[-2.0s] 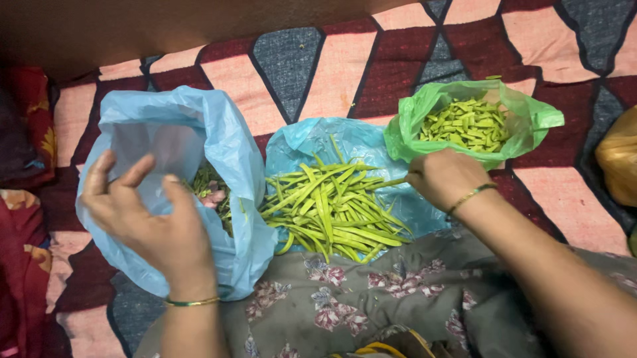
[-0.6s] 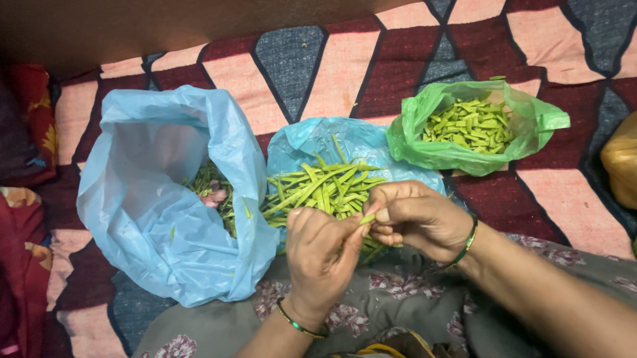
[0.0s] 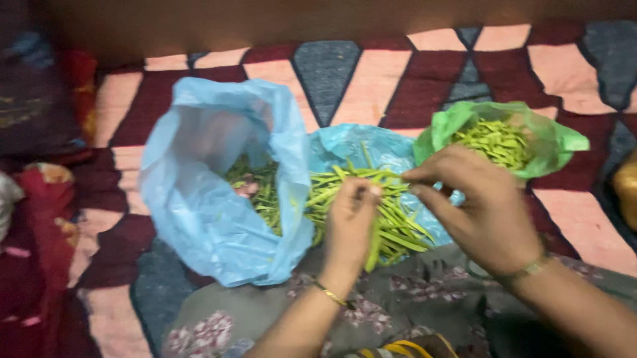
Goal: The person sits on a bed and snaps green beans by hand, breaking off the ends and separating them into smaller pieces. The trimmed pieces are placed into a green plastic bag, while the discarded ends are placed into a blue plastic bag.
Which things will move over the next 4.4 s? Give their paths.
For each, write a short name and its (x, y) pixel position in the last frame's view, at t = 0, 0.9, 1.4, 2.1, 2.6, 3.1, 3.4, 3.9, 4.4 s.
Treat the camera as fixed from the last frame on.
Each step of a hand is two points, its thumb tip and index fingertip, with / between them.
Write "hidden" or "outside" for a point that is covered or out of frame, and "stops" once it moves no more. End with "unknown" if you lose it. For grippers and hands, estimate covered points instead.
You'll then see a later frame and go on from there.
single green bean: (386, 183) (382, 230) (401, 246) (417, 220) (400, 240) (402, 189) (407, 210) (399, 218) (375, 226)
left hand: (378, 190)/(379, 195) (386, 247)/(376, 224) (389, 257)/(382, 254) (413, 248)/(406, 245) (392, 251)/(385, 248) (414, 260)/(400, 247) (414, 259)/(407, 254) (406, 257)/(401, 255) (287, 230)/(296, 202)
right hand: (420, 197)/(415, 182) (391, 247)/(388, 239) (420, 234)/(419, 231) (436, 189)/(429, 193) (412, 220)/(408, 216) (410, 217)/(403, 216) (401, 228)/(401, 232) (392, 236)/(399, 242) (393, 238)/(396, 237)

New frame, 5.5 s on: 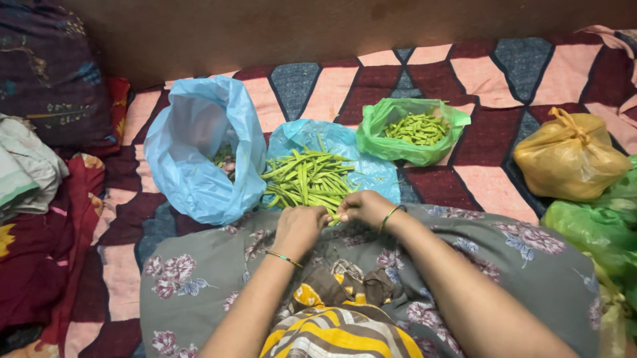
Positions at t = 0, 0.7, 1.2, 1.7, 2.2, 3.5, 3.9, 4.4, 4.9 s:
single green bean: (335, 217) (346, 209) (346, 208) (335, 216) (339, 204) (334, 203) (344, 209) stops
left hand: (330, 217)/(324, 219) (339, 213)/(332, 216) (344, 207)/(339, 211) (329, 218)/(325, 219) (336, 202)/(327, 207) (332, 209)/(329, 202) (343, 219)/(341, 214) (333, 210)/(329, 210) (329, 215)/(335, 209)
right hand: (343, 217)/(342, 213) (360, 184)/(359, 182) (369, 183)/(366, 175) (341, 214)/(342, 209) (347, 190)/(344, 196) (340, 200)/(337, 204) (377, 182)/(372, 190) (355, 196)/(349, 200) (351, 212)/(350, 215)

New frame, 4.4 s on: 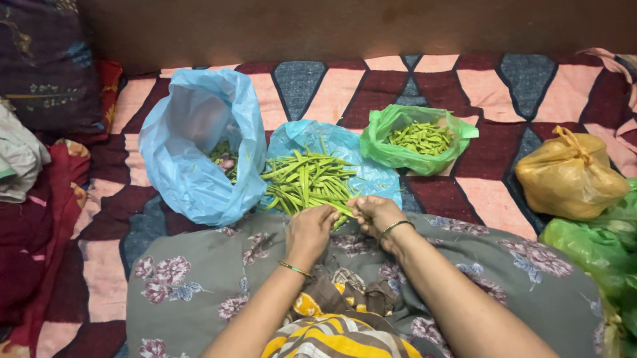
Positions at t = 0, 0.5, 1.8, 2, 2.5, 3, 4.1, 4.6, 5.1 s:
bunch of green beans: hidden hidden hidden hidden hidden hidden (333, 184) (369, 179) (378, 190)
left hand: (337, 214)/(333, 214) (334, 219)/(340, 214) (356, 203)/(362, 200) (361, 207)/(364, 198) (352, 206)/(349, 207) (354, 214)/(354, 208) (383, 257)/(385, 247) (373, 249)/(364, 244) (324, 197)/(342, 199)
right hand: (358, 201)/(351, 205) (353, 217)/(352, 220) (192, 144)/(189, 136) (210, 143)/(213, 134) (343, 163)/(344, 179) (383, 190)/(374, 202) (327, 202)/(336, 196) (363, 177)/(371, 181) (376, 185)/(382, 198)

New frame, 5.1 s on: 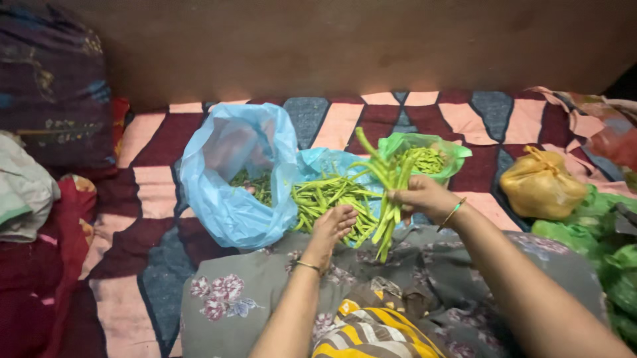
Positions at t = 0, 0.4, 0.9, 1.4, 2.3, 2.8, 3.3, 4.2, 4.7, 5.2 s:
bunch of green beans: (391, 197) (365, 253) (351, 257) (347, 252) (339, 216) (331, 194) (318, 190) (315, 195) (318, 191) (319, 197)
left hand: (339, 209)/(351, 211) (365, 235)/(371, 221) (342, 228)/(343, 224) (337, 224)/(337, 221) (355, 196)/(346, 212) (339, 201)/(344, 187) (330, 193)/(330, 197) (330, 198)/(331, 204) (336, 196)/(336, 198) (336, 200)/(336, 206)
right hand: (389, 193)/(394, 204) (357, 247)/(361, 240) (380, 254)/(381, 246) (373, 259)/(374, 254) (426, 199)/(421, 192) (383, 182)/(381, 188) (371, 189)/(371, 188) (362, 184)/(357, 186) (351, 193)/(350, 200) (361, 176)/(353, 179)

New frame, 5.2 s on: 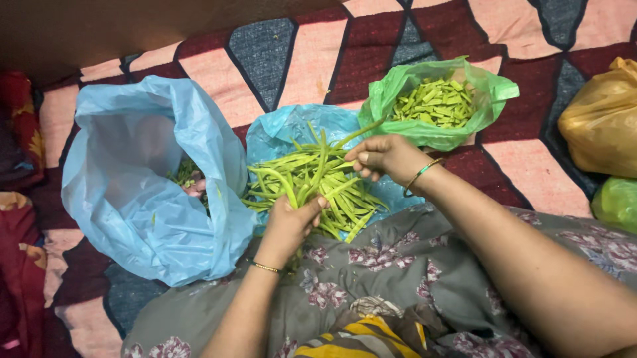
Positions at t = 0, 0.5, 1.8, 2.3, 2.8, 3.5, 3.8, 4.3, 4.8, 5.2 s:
left hand: (323, 201)/(325, 207) (319, 201)/(321, 208) (330, 204)/(333, 194) (320, 197)/(321, 191) (322, 194)/(322, 190) (312, 189)/(313, 191) (319, 194)/(317, 200) (320, 198)/(317, 199) (318, 197)/(317, 196) (324, 200)/(324, 201)
right hand: (358, 157)/(348, 161) (353, 159)/(347, 177) (344, 190)/(350, 196) (356, 196)/(361, 196) (353, 182)/(360, 167) (343, 163)/(348, 155) (345, 157)/(341, 155) (342, 177)/(342, 173) (344, 192)/(347, 183) (377, 153)/(369, 149)

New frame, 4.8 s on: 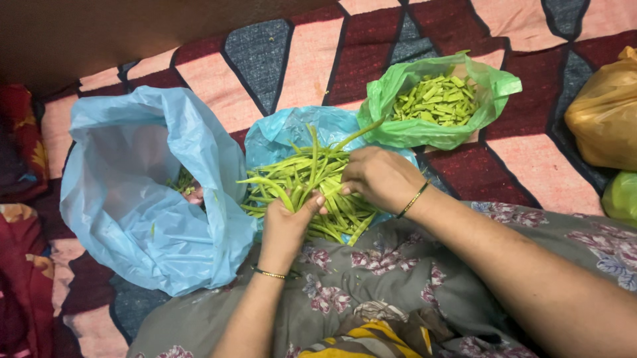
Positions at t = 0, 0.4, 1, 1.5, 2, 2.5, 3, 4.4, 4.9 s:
bunch of green beans: (300, 198) (306, 195) (309, 196) (312, 194) (302, 200) (312, 202) (302, 201) (299, 202) (312, 204)
left hand: (320, 197)/(319, 195) (326, 199)/(326, 200) (330, 201)/(328, 199) (336, 201)/(329, 206) (321, 201)/(322, 198) (333, 209)/(330, 204) (324, 202)/(314, 201) (317, 201)/(308, 198) (330, 207)/(327, 200)
right hand: (346, 191)/(348, 182) (378, 150)/(370, 146) (342, 197)/(341, 188) (357, 180)/(349, 181) (345, 171)/(342, 178) (342, 205)/(340, 202) (361, 164)/(357, 163) (341, 190)/(341, 196) (344, 194)/(337, 195)

